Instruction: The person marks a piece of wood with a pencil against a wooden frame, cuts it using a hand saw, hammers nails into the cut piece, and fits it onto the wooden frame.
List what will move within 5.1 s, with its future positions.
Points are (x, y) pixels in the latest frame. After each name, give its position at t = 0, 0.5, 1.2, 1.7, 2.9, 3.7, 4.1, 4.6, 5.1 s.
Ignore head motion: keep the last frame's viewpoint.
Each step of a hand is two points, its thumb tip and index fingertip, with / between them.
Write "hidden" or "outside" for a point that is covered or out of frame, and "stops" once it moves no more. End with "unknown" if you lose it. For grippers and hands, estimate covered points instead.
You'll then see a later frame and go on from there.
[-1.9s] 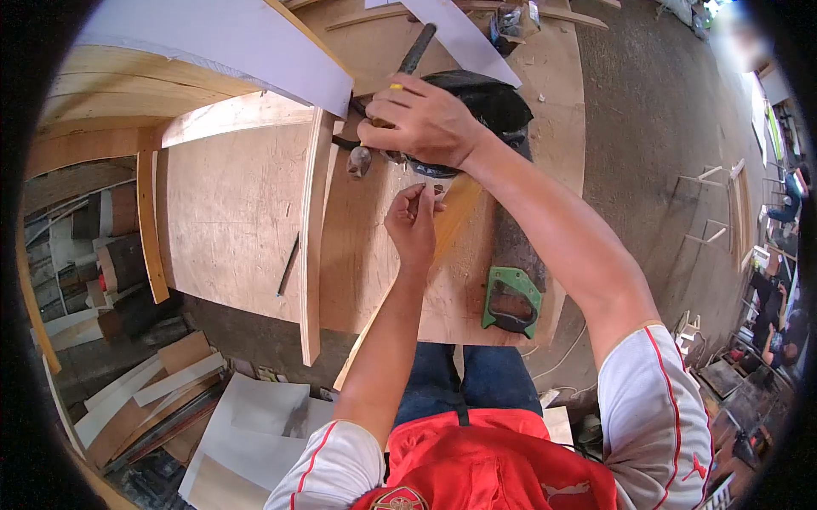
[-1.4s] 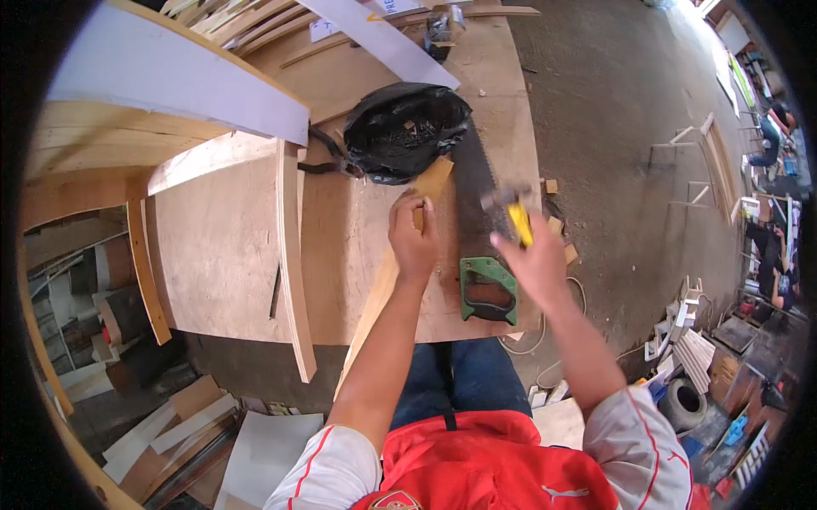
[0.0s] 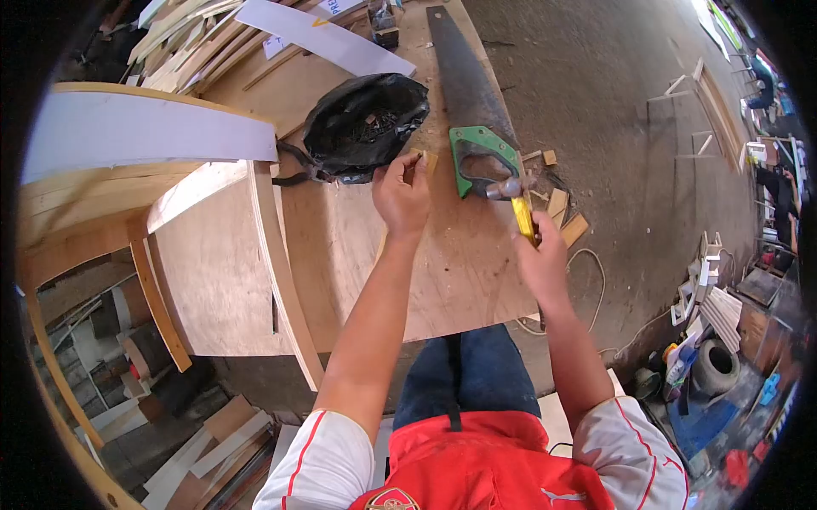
yellow-handled hammer: (527, 233) (509, 236) (495, 233) (482, 214) (443, 152) stops
left hand: (423, 160)/(415, 158) (428, 160)/(421, 154) (424, 160)/(423, 158) (354, 132)/(348, 131) (375, 139)/(373, 131) (381, 134)/(373, 129) (370, 139)/(369, 131) (375, 128)/(371, 121) (382, 121)/(373, 119)
right hand: (518, 236)/(526, 216) (498, 240)/(508, 219) (488, 240)/(491, 214) (475, 223)/(478, 193) (433, 152)/(435, 131) stops

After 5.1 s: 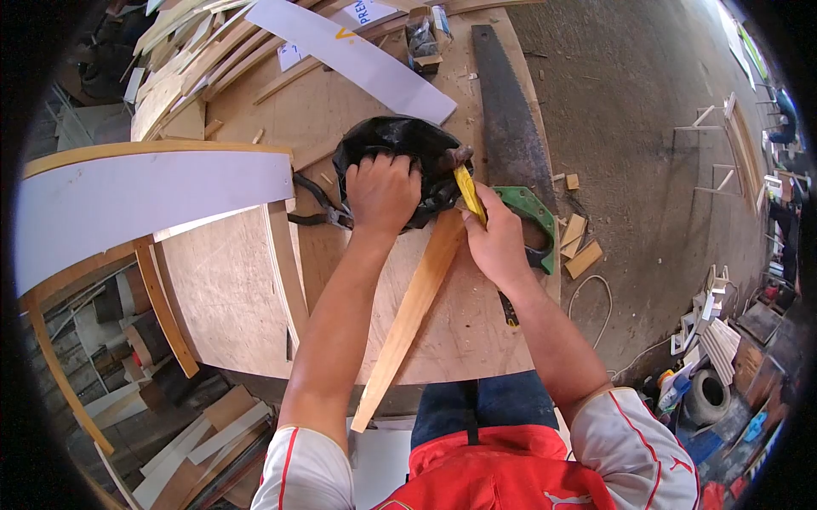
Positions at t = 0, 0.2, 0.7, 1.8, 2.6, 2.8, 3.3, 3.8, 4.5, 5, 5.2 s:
yellow-handled hammer: (479, 214) (479, 214) (479, 217) (519, 273) (522, 285) (500, 291) (525, 284) (532, 289) (532, 296) (523, 290) (521, 289)
left hand: (414, 169)/(404, 165) (417, 169)/(403, 168) (421, 162)/(399, 163) (458, 225)/(454, 220) (457, 214)/(453, 207) (438, 216)/(437, 216) (461, 226)/(452, 223) stops
right hand: (470, 212)/(474, 185) (471, 213)/(475, 184) (471, 216)/(474, 183) (507, 276)/(512, 245) (510, 290)/(515, 264) (491, 295)/(500, 275) (515, 287)/(521, 271) (524, 292)/(530, 277) (524, 299)/(526, 283) (518, 297)/(525, 267) (513, 298)/(524, 264)

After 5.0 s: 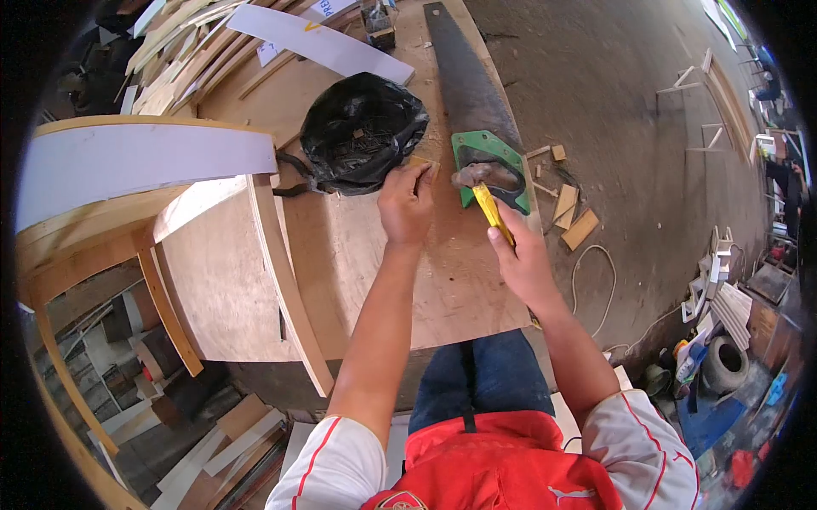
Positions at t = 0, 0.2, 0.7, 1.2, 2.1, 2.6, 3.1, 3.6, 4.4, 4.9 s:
yellow-handled hammer: (498, 227) (492, 220) (475, 211) (471, 207) (492, 222) (464, 205) (463, 215) (461, 201) (459, 204) (526, 235)
short cut wooden slat: (423, 164) (423, 164) (423, 164) (423, 164) (382, 272) (385, 275) (385, 276) (386, 277) (386, 275) (389, 263)
left hand: (430, 172)/(424, 166) (428, 172)/(422, 167) (428, 175)/(426, 168) (426, 176)/(423, 169) (399, 190)/(384, 194) (395, 183)/(370, 190) (396, 183)/(371, 187) (396, 184)/(371, 187) (394, 181)/(372, 187) (426, 213)/(393, 196)
right hand: (493, 234)/(496, 204) (485, 231)/(490, 194) (476, 228)/(477, 185) (472, 226)/(472, 179) (489, 236)/(495, 195) (467, 226)/(469, 181) (464, 236)/(464, 191) (469, 227)/(459, 183) (468, 226)/(461, 184) (526, 256)/(531, 222)

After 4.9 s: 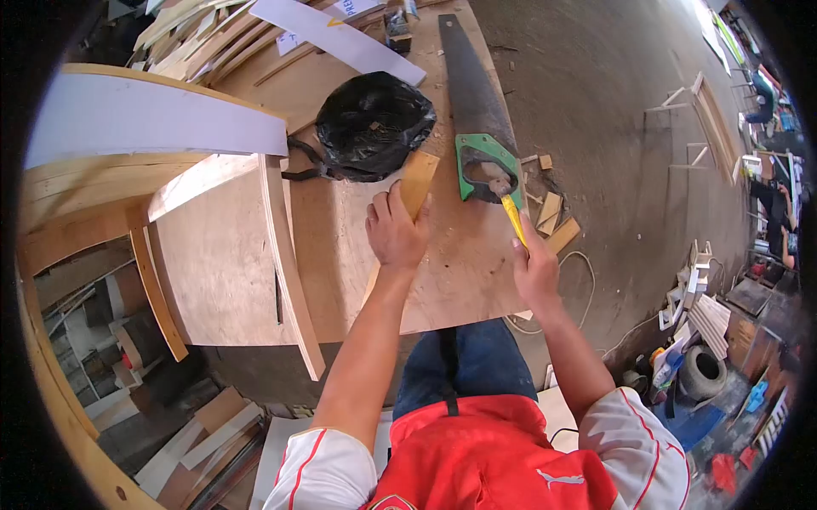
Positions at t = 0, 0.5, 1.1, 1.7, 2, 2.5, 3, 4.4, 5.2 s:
yellow-handled hammer: (518, 227) (522, 249) (516, 247) (455, 197) (451, 167) (446, 147) (445, 145) (464, 176) (466, 172)
short cut wooden slat: (389, 249) (411, 248) (406, 249) (403, 265) stops
left hand: (429, 202)/(400, 185) (430, 217)/(431, 213) (436, 210)/(405, 192) (379, 143)/(374, 133) (386, 141)/(385, 132) (387, 133)/(379, 130) (395, 122)/(386, 128) (384, 121)/(372, 123) (399, 123)/(395, 129)
right hand: (517, 245)/(523, 215) (519, 265)/(527, 236) (513, 265)/(520, 237) (454, 211)/(459, 179) (448, 181)/(453, 151) (447, 160)/(449, 132) (447, 161)/(447, 130) (461, 186)/(466, 157) (461, 185)/(467, 155)

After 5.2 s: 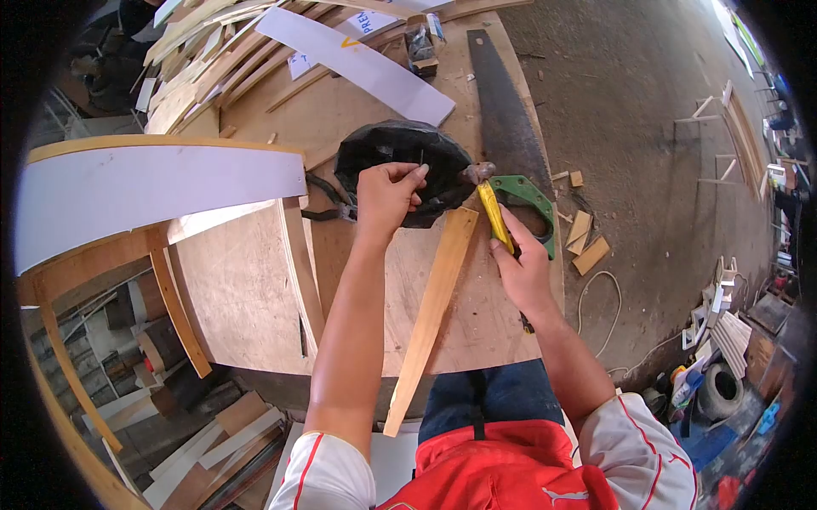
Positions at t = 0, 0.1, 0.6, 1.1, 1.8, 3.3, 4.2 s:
yellow-handled hammer: (499, 226) (498, 227) (511, 244) (503, 259) (530, 276) (515, 270) (499, 265)
small metal nail: (421, 158) (422, 159) (470, 256) (482, 261) (455, 218) stops
left hand: (426, 169)/(422, 173) (429, 170)/(424, 170) (466, 262)/(462, 253) (477, 266)/(480, 260) (457, 223)/(451, 218) (462, 217)/(458, 213) (460, 224)/(458, 213)
right hand: (494, 240)/(501, 206) (492, 241)/(500, 207) (488, 255)/(491, 250) (487, 250)/(486, 260) (509, 275)/(516, 278) (514, 289)/(521, 256) (501, 289)/(506, 253)

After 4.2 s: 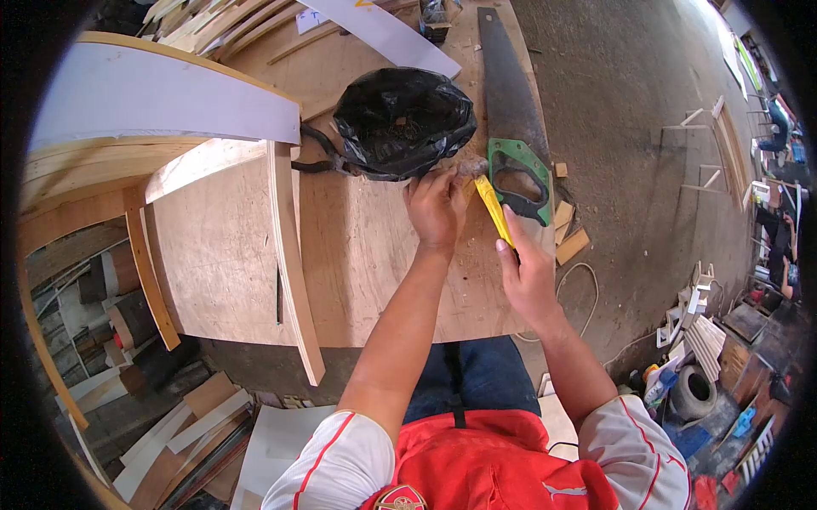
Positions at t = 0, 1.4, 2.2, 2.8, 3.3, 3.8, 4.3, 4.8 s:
yellow-handled hammer: (499, 219) (496, 223) (500, 223) (503, 219) (534, 253) (512, 245) (471, 288) (477, 372)
short cut wooden slat: (462, 198) (418, 266) (413, 268) (415, 269) (424, 259) (394, 316) (341, 464) outside
small metal nail: hidden hidden hidden hidden hidden hidden (275, 387) outside
small metal nail: (457, 172) hidden hidden hidden hidden hidden (282, 404) outside
left hand: (457, 183)/(456, 171) (432, 181)/(405, 179) (433, 183)/(405, 175) (431, 182)/(404, 176) (470, 208)/(439, 197) (404, 238)/(404, 213) (324, 438)/(288, 390) outside
right hand: (500, 244)/(507, 207) (501, 249)/(506, 210) (501, 245)/(507, 207) (503, 242)/(508, 202) (538, 280)/(544, 245) (527, 271)/(525, 238) (443, 312)/(441, 282) outside

